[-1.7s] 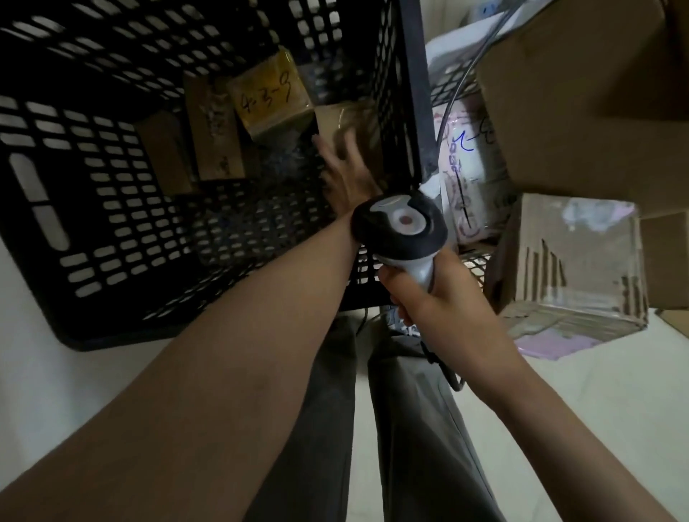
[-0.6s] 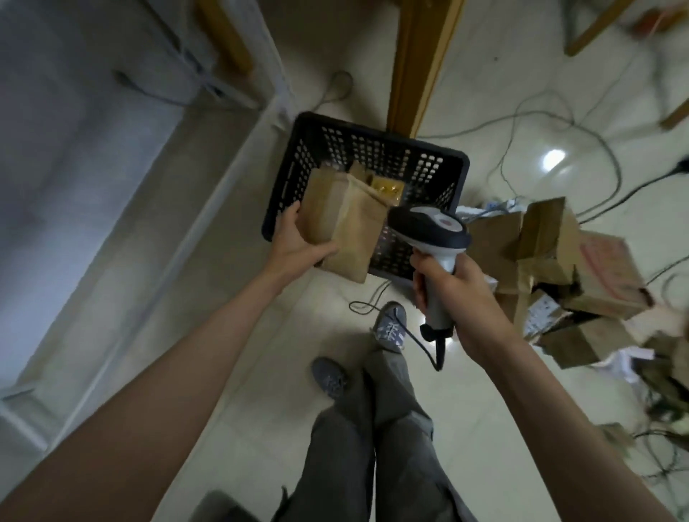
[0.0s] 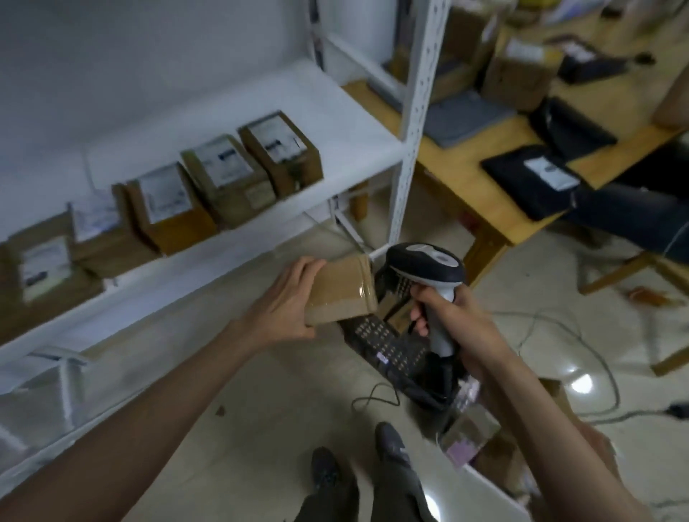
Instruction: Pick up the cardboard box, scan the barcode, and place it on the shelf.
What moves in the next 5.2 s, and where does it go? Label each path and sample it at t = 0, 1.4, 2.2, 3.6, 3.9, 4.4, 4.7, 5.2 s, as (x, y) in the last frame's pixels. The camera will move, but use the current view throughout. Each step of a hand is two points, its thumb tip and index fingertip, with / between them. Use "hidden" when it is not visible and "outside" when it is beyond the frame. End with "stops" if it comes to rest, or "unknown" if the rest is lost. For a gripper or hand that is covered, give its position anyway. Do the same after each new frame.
handheld barcode scanner: (431, 281) (331, 130) outside outside outside (340, 63) (464, 223) (511, 329)
taped brown cardboard box: (339, 290) (127, 166) outside outside outside outside stops
left hand: (320, 334)/(324, 263) (19, 235)/(84, 140) unknown
right hand: (414, 290)/(411, 302) (313, 166)/(346, 185) outside outside outside (312, 81)/(308, 89) (442, 230)/(442, 237) (495, 326)/(492, 333)

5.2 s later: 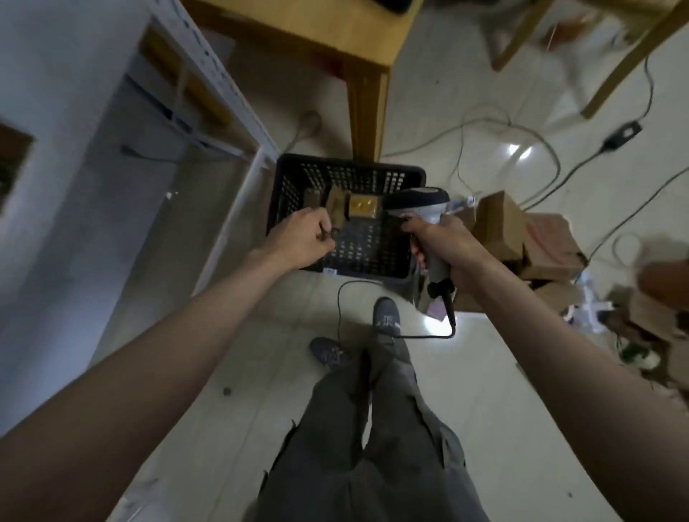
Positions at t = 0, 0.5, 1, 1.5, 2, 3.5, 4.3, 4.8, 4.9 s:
handheld barcode scanner: (425, 213) (414, 243) (387, 241) (389, 245) (400, 243) outside hidden hidden hidden
yellow box marked 4-3-9: (364, 207) (364, 207) (364, 207) (365, 219) (353, 228) outside hidden hidden hidden
left hand: (332, 240)/(331, 232) (361, 247)/(359, 236) (358, 232)/(357, 212) (357, 231)/(362, 206) (331, 248)/(340, 218) outside unknown
right hand: (406, 220)/(406, 230) (403, 252)/(406, 257) (378, 246)/(378, 249) (379, 248)/(381, 252) (387, 247)/(389, 252) outside unknown

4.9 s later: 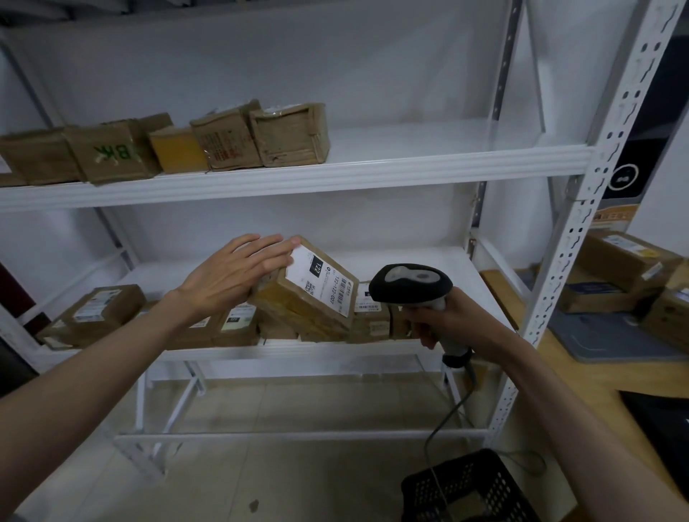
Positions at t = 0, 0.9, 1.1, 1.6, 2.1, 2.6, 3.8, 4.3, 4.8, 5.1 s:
handheld barcode scanner: (419, 295) (427, 205) (426, 188) (468, 125) (457, 114) (437, 149) (546, 471) outside outside outside
yellow box marked 4-3-9: (308, 290) (316, 214) (327, 186) (365, 106) (370, 106) (359, 122) hidden hidden hidden hidden
left hand: (258, 292)/(292, 252) (271, 228)/(284, 168) (281, 203)/(294, 141) (339, 140)/(334, 76) (365, 146)/(366, 81) (364, 155)/(356, 99) (458, 373)/(458, 367) outside outside outside
right hand: (402, 308)/(404, 311) (405, 232)/(404, 215) (404, 215)/(407, 202) (435, 143)/(440, 135) (429, 129)/(434, 119) (411, 162)/(416, 154) (519, 465)/(521, 465) outside outside outside

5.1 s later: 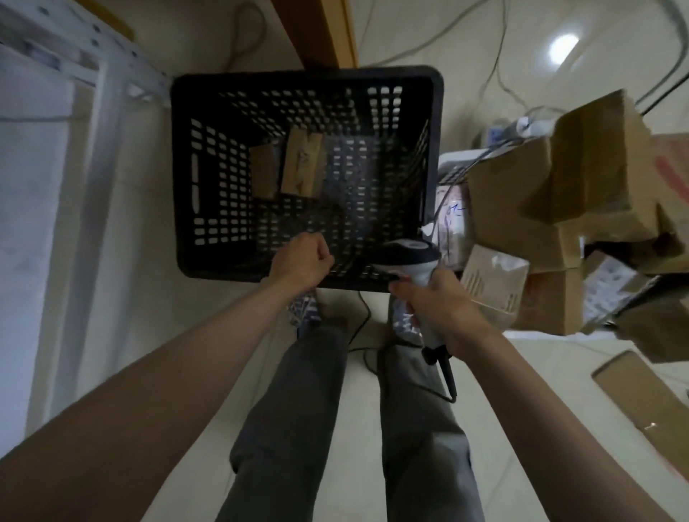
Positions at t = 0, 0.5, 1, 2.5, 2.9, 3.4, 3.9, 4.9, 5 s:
handheld barcode scanner: (410, 267) (379, 224) (378, 220) outside hidden hidden hidden hidden hidden
narrow brown box with black lettering: (304, 162) (304, 162) (307, 167) outside hidden hidden hidden hidden hidden
left hand: (328, 256)/(328, 259) (318, 204)/(301, 178) (321, 199)/(284, 173) outside unknown
right hand: (393, 281)/(398, 280) (360, 236)/(361, 236) (359, 229)/(357, 231) outside unknown

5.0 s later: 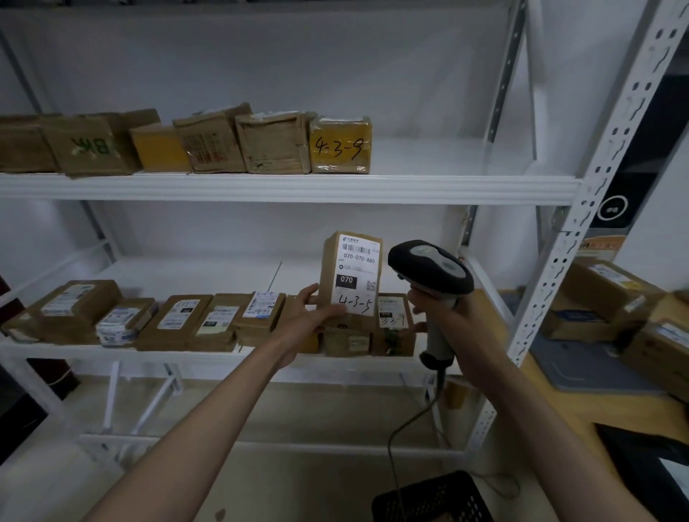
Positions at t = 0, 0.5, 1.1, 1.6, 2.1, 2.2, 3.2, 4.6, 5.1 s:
handheld barcode scanner: (433, 283) (427, 293) (451, 281) (478, 234) (510, 187) (514, 182) (531, 177) (470, 194) (555, 370)
narrow brown box with black lettering: (351, 280) (345, 277) (340, 253) (375, 220) (401, 181) (400, 187) (406, 170) (398, 150) (398, 150)
left hand: (346, 307)/(324, 285) (346, 312)/(313, 280) (345, 291)/(307, 252) (377, 256)/(342, 221) (407, 213)/(367, 181) (406, 218)/(367, 185) (415, 202)/(372, 168) (402, 173)/(392, 188) (458, 327)/(439, 337)
right hand: (410, 295)/(415, 276) (405, 305)/(408, 306) (430, 296)/(432, 289) (452, 249)/(455, 236) (482, 197)/(485, 193) (486, 193)/(490, 187) (500, 190)/(501, 188) (444, 202)/(446, 192) (525, 371)/(521, 371)

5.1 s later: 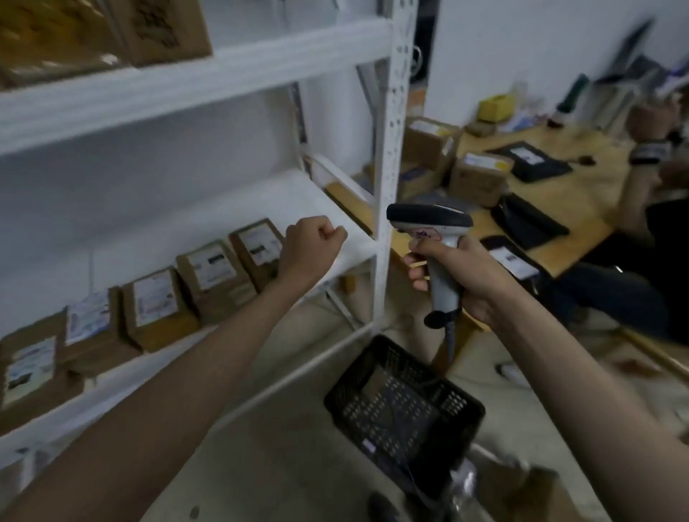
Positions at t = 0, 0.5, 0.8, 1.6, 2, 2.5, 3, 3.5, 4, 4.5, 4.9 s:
handheld barcode scanner: (435, 234) (576, 413) (591, 499) outside outside (445, 437) (349, 366) (309, 368) (314, 315) (388, 212) (451, 104)
cardboard box with pink and white label: hidden outside outside outside (464, 520) (376, 453) (251, 397) (166, 354) (162, 316) (225, 232) (276, 51)
left hand: (338, 232)/(325, 251) (463, 389)/(448, 401) (502, 483)/(495, 487) outside/(465, 514) outside/(445, 498) (370, 466)/(353, 447) (229, 409)/(200, 391) (111, 346)/(78, 338) (98, 304)/(59, 297) (159, 233)/(153, 236) (242, 87)/(242, 91)
right hand: (412, 246)/(409, 248) (549, 414)/(545, 410) (567, 499)/(566, 504) outside outside (427, 452)/(427, 456) (338, 391)/(339, 393) (307, 394)/(322, 400) (308, 345)/(322, 348) (363, 228)/(359, 217) (414, 114)/(420, 112)

